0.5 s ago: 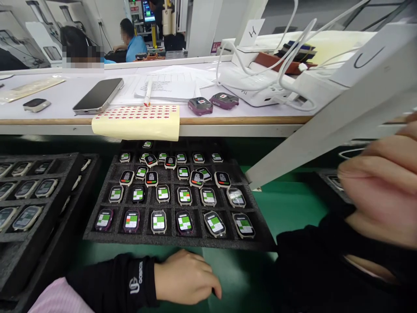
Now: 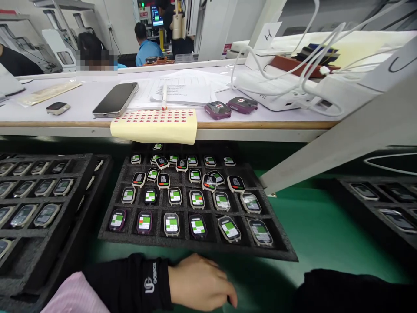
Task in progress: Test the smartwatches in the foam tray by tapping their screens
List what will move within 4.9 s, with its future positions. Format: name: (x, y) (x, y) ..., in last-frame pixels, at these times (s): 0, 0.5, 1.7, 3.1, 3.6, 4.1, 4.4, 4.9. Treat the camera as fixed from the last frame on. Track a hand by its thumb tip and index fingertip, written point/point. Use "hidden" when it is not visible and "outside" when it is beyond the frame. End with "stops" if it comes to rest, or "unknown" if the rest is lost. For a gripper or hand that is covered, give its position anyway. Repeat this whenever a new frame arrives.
smartwatch with silver case: (209, 182) (209, 182) (209, 182) (209, 182) (209, 182) (209, 182) (208, 178) (229, 162)
left hand: (225, 298)/(232, 304) (229, 299)/(237, 304) (230, 292)/(241, 306) (230, 292)/(237, 298) (229, 291)/(235, 296) (227, 291)/(233, 295) (233, 297)/(234, 289) (225, 287)/(235, 294)

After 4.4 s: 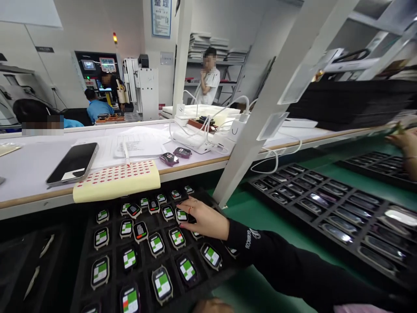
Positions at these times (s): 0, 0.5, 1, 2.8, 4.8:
smartwatch with silver case: (154, 205) (154, 205) (154, 205) (161, 215) hidden
smartwatch with silver case: (182, 215) (192, 195) (201, 199) hidden hidden
right hand: (180, 225)/(174, 206) (190, 204)/(185, 189) (208, 205)/(193, 195) (156, 222)/(150, 207) (137, 223)/(126, 205)

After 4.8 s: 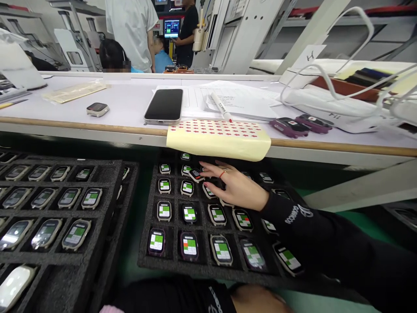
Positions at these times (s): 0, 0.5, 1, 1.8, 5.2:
right hand: (204, 183)/(196, 162) (193, 175)/(190, 158) (219, 159)/(211, 150) (359, 202)/(321, 194) (353, 201)/(320, 189)

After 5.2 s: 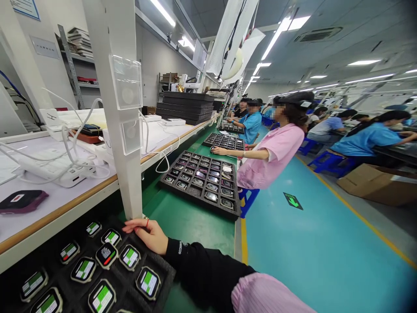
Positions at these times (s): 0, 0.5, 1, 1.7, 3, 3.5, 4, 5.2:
right hand: (132, 227)/(123, 225) (132, 228)/(123, 226) (133, 236)/(126, 230) (120, 272)/(107, 251) outside outside (12, 284)/outside (100, 274)/(90, 256)

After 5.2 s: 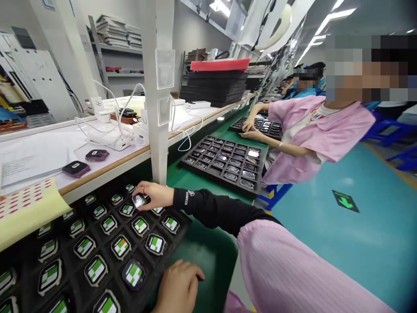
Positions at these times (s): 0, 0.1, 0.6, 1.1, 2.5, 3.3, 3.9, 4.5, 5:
smartwatch with silver case: (139, 200) (138, 198) (108, 241) (101, 251) (98, 242) stops
left hand: (189, 278)/(203, 282) (189, 276)/(203, 281) (197, 287)/(205, 286) (196, 288)/(204, 286) (183, 274)/(198, 281) (186, 272)/(198, 280) (186, 273)/(199, 281) stops
right hand: (139, 211)/(132, 199) (137, 209)/(129, 196) (113, 249)/(98, 238) (101, 266)/(91, 241) (226, 235)/(232, 245) (222, 234)/(225, 235) (223, 235)/(225, 236) (210, 231)/(218, 237) (179, 209)/(182, 205)

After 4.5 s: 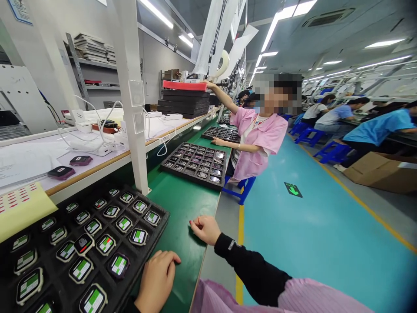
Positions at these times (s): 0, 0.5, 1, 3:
right hand: (188, 223)/(195, 228) (162, 209)/(164, 206) (147, 200)/(149, 196) (148, 194)/(151, 192)

